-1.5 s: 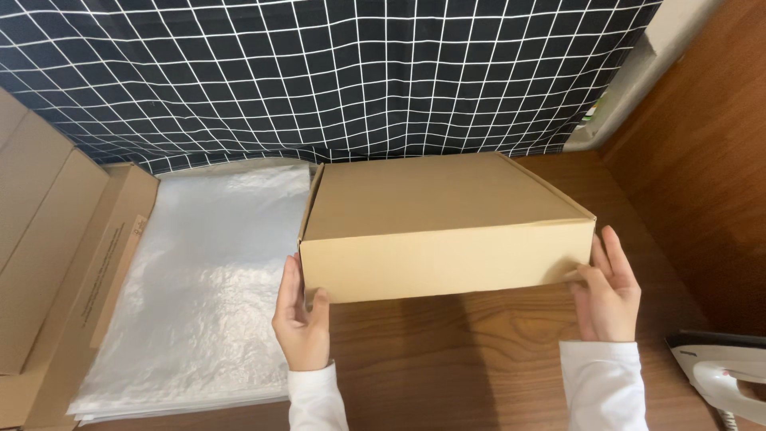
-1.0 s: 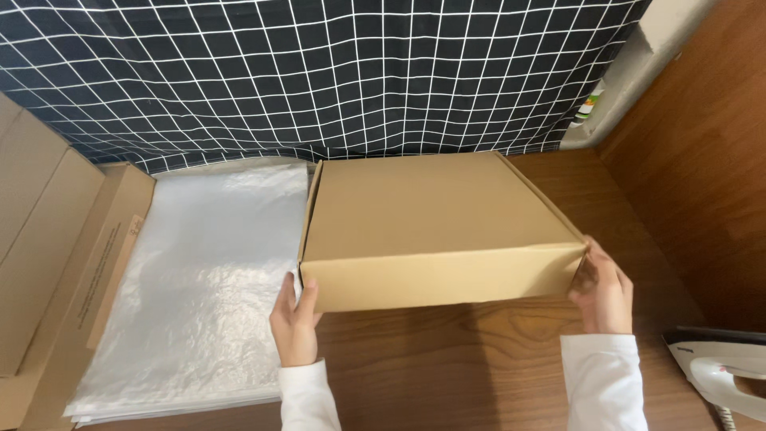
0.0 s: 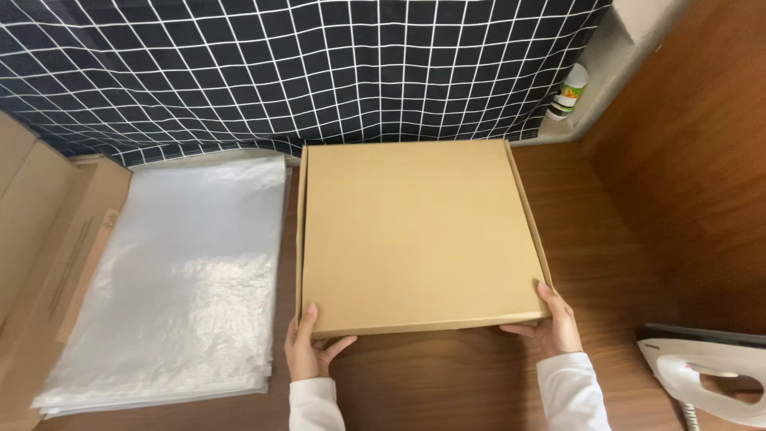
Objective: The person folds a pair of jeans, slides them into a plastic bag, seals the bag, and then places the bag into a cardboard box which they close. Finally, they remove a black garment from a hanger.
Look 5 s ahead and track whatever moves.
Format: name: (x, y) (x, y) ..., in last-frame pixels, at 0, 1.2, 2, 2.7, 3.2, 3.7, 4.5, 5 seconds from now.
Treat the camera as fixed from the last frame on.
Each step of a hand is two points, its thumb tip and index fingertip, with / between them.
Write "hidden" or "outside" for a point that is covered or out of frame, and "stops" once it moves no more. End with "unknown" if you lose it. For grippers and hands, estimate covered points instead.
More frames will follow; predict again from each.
flat brown cardboard box: (416, 235) (491, 356) outside outside outside outside outside outside
left hand: (316, 314)/(313, 307) (299, 429)/(309, 404) outside outside outside outside outside outside
right hand: (539, 291)/(527, 288) outside unknown

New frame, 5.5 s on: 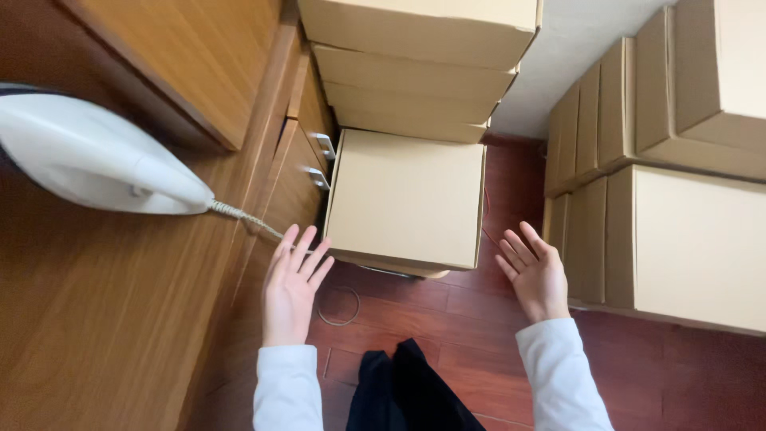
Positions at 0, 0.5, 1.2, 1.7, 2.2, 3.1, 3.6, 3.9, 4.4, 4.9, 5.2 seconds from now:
left hand: (288, 254)/(295, 230) outside outside outside outside unknown
right hand: (540, 247)/(526, 230) (458, 276)/(449, 261) outside outside outside unknown

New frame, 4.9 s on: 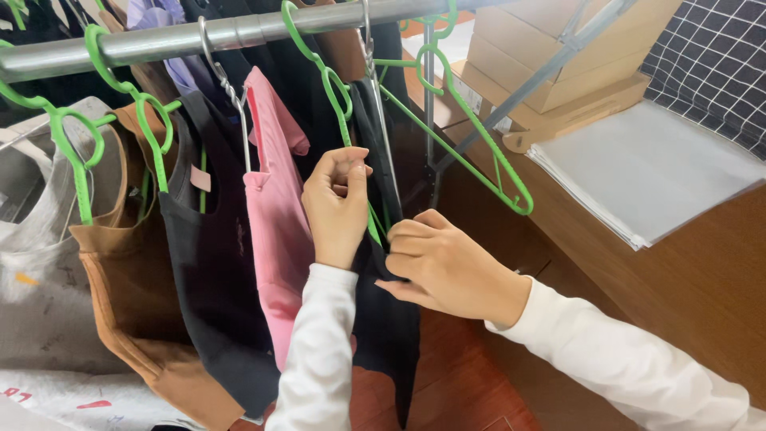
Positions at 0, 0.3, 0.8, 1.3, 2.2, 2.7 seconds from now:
black garment: (388, 293) (390, 287) (388, 282) (351, 299) (439, 288) (753, 360)
green plastic hanger: (353, 156) (361, 162) (322, 174) (317, 163) (326, 156) (326, 156)
left hand: (360, 174)/(369, 162) (365, 172)/(373, 161) (303, 149)/(323, 143) (285, 153)/(310, 120) (358, 204)/(370, 195) (648, 385)/(615, 302)
right hand: (381, 285)/(409, 283) (403, 284)/(422, 281) (398, 281)/(418, 278) (344, 226)/(350, 237) (483, 245)/(494, 265) outside

